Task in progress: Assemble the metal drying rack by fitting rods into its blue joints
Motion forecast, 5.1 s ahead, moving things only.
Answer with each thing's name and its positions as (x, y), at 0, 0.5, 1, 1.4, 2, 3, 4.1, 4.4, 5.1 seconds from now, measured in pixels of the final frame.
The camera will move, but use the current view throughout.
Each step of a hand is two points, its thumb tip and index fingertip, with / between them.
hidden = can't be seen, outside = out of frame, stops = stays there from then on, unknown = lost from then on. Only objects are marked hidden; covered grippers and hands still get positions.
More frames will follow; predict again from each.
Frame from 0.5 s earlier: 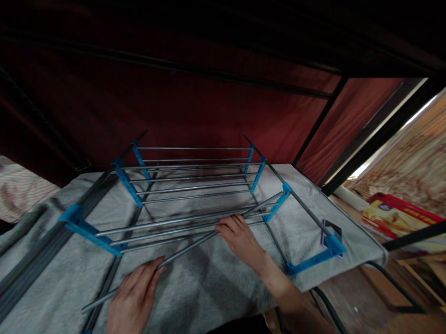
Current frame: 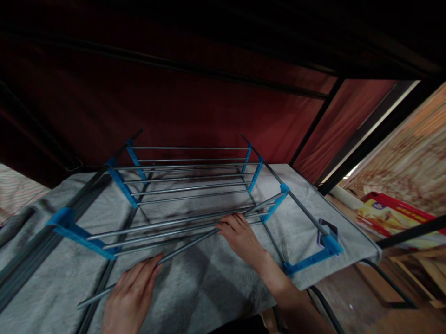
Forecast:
metal drying rack with blue joints: (194, 199) (194, 199) (194, 199) (194, 199) (197, 192) stops
metal rod: (197, 241) (188, 236) (174, 224) (173, 222) (187, 210) (191, 211) stops
left hand: (159, 273)/(163, 258) (149, 267)/(155, 245) (138, 246)/(156, 226) (100, 256)/(105, 247) (80, 237)/(76, 227) (83, 234)/(89, 227) (76, 236)/(89, 227) (73, 237)/(90, 228) (93, 246)/(74, 234)
right hand: (220, 233)/(215, 229) (218, 228)/(212, 222) (205, 223)/(195, 216) (205, 219)/(196, 212) (206, 214)/(197, 207) stops

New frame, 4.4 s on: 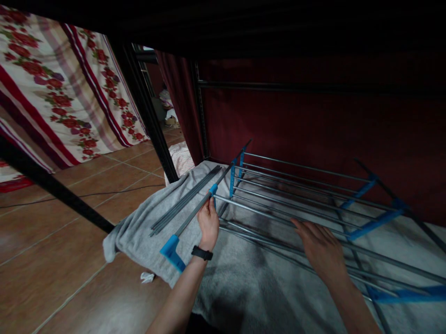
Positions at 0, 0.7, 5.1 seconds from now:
left hand: (212, 199)/(216, 197) (217, 210)/(211, 197) (203, 189)/(204, 193)

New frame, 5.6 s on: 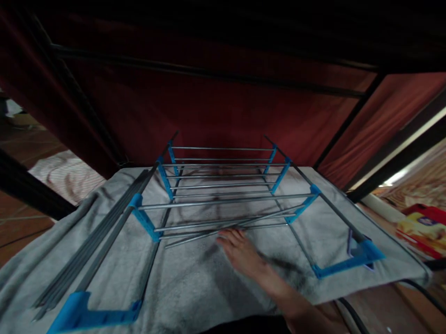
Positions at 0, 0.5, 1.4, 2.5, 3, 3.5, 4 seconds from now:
metal drying rack with blue joints: (223, 195) (223, 195) (214, 194) stops
metal rod: (236, 225) (243, 226) (227, 219) (222, 220) stops
right hand: (226, 246)/(215, 242) (209, 242)/(202, 237) (211, 223)/(197, 220) (159, 227)/(157, 227) (157, 227)/(156, 227) (154, 228)/(159, 226) (150, 228)/(157, 226)

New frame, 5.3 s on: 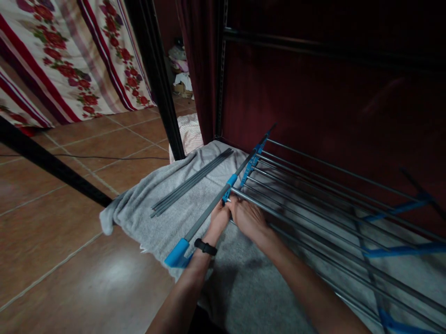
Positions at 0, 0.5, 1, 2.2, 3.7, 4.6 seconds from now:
metal drying rack with blue joints: (308, 217) (308, 217) (308, 217) (307, 216) (303, 216) (296, 211)
metal rod: (301, 248) (300, 247) hidden (308, 245) (312, 247) (289, 235)

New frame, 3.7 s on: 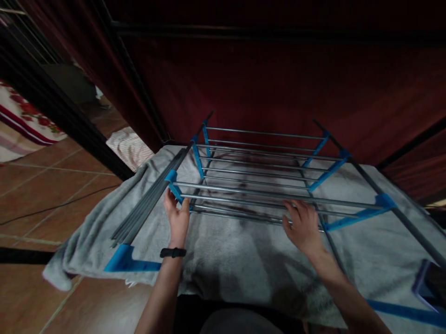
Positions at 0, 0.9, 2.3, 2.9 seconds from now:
metal rod: (263, 204) (248, 204) stops
left hand: (186, 199)/(173, 190) (232, 219)/(241, 210) (236, 212)/(241, 207) (237, 212)/(241, 207)
right hand: (285, 217)/(283, 204) (270, 239)/(265, 230) (313, 220)/(311, 222) (314, 216)/(312, 221)

